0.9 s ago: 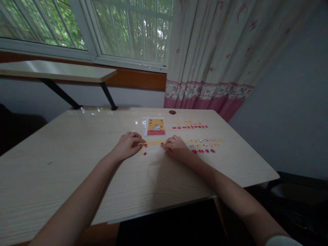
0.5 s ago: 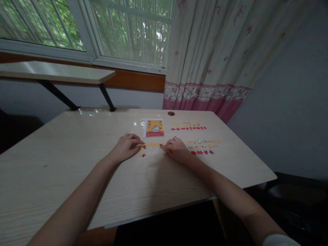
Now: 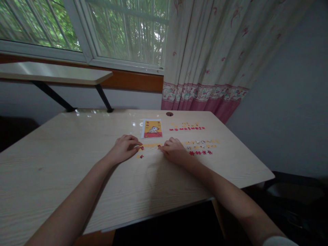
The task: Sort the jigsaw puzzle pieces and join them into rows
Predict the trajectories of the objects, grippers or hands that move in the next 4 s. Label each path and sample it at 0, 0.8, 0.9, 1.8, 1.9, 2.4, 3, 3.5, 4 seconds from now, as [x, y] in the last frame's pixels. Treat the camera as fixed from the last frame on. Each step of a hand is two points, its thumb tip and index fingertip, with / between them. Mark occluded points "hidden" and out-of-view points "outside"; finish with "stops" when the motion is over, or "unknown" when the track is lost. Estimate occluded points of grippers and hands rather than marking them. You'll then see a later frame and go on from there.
yellow jigsaw piece: [183, 122] [183, 122] [183, 122] [182, 123] [178, 123] [157, 144] [154, 144] hidden hidden
yellow jigsaw piece: [187, 122] hidden hidden hidden hidden [161, 144] [159, 144] [159, 155] [158, 158]
left hand: [139, 147]/[142, 145] [139, 147]/[142, 145] [139, 146]/[142, 145] [139, 146]/[141, 145] [140, 145]/[142, 144] [156, 150]/[157, 146] [154, 147]/[154, 144] [157, 149]/[160, 147] [149, 146]/[152, 145]
right hand: [162, 150]/[161, 150] [187, 126]/[185, 126] [190, 125]/[188, 124] [184, 124]/[185, 124] [181, 124]/[181, 123] [162, 146]/[160, 142] [161, 147]/[160, 141] [161, 147]/[161, 146] [160, 164]/[158, 161]

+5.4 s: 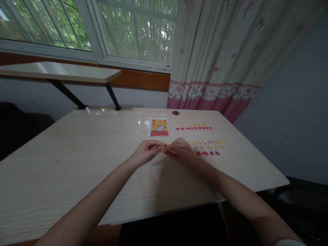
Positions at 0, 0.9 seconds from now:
yellow jigsaw piece: [163, 148] [175, 137]
yellow jigsaw piece: [163, 150] [176, 137]
left hand: [163, 148]/[165, 147] [139, 140]/[143, 140]
right hand: [166, 153]/[164, 150] [176, 140]/[176, 136]

